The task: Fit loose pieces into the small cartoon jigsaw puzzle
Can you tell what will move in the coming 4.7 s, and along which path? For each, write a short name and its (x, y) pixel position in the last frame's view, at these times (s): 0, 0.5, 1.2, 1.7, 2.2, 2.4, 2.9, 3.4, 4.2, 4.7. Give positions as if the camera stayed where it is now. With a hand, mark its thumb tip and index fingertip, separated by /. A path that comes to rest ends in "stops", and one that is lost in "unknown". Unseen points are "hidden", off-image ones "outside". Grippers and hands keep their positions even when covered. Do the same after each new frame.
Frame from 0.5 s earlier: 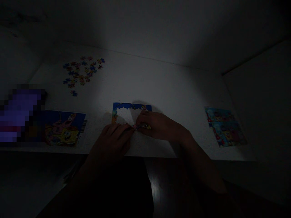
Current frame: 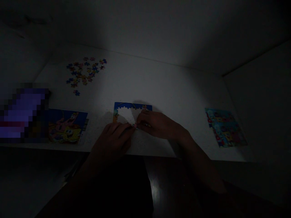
left hand: (129, 137)/(135, 130) (129, 138)/(135, 130) (130, 138)/(136, 130) (128, 138)/(135, 131) (126, 137)/(133, 129) (125, 136)/(132, 129) (124, 136)/(132, 129) (126, 129)/(121, 113) (128, 128)/(118, 110) (128, 128)/(118, 110)
right hand: (139, 126)/(137, 126) (139, 125)/(137, 126) (144, 116)/(143, 116) (152, 103)/(150, 102) (148, 105)/(147, 104) (146, 106)/(146, 106) (145, 107)/(146, 106) (144, 106)/(146, 107) (142, 99)/(145, 99) (114, 88)/(116, 86)

